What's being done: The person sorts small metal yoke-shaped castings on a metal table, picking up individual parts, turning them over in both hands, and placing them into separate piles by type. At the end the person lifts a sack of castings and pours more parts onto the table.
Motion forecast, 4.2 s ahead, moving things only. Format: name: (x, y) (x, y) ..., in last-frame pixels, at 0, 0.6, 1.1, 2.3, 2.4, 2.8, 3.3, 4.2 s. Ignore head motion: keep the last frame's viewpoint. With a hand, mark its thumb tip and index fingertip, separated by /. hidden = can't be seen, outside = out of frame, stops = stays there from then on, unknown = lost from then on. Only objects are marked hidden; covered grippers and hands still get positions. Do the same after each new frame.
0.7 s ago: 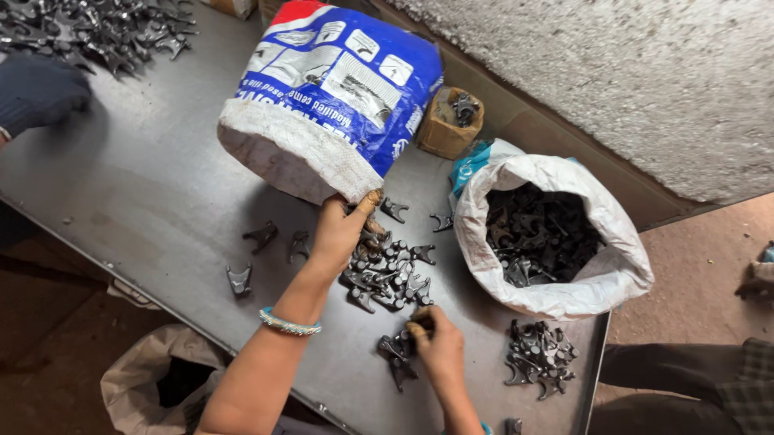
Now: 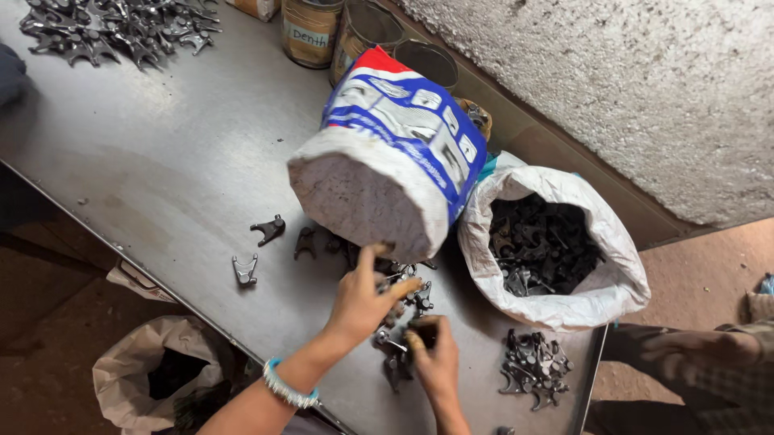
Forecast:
blue and white printed sack: (389, 157) (394, 165) (394, 165) (363, 141) (335, 116) (328, 123) (459, 206) (535, 228)
bunch of metal yoke castings: (394, 350) (306, 368) (119, 414) (284, 212) (268, 214) (259, 245) (377, 270) (471, 279)
dark metal yoke casting: (423, 332) (393, 341) (398, 339) hidden hidden hidden hidden hidden
left hand: (415, 285)/(391, 259) (317, 352)/(302, 362) (145, 378)/(114, 394) (291, 152)/(296, 176) (268, 148)/(275, 174) (250, 182)/(260, 229) (399, 220)/(384, 252) (497, 228)/(479, 233)
right hand: (407, 329)/(417, 320) (379, 339)/(383, 329) (382, 338)/(387, 323) (373, 268)/(390, 256) (363, 283)/(373, 263) (351, 192)/(364, 174) (475, 300)/(495, 281) (483, 288)/(512, 263)

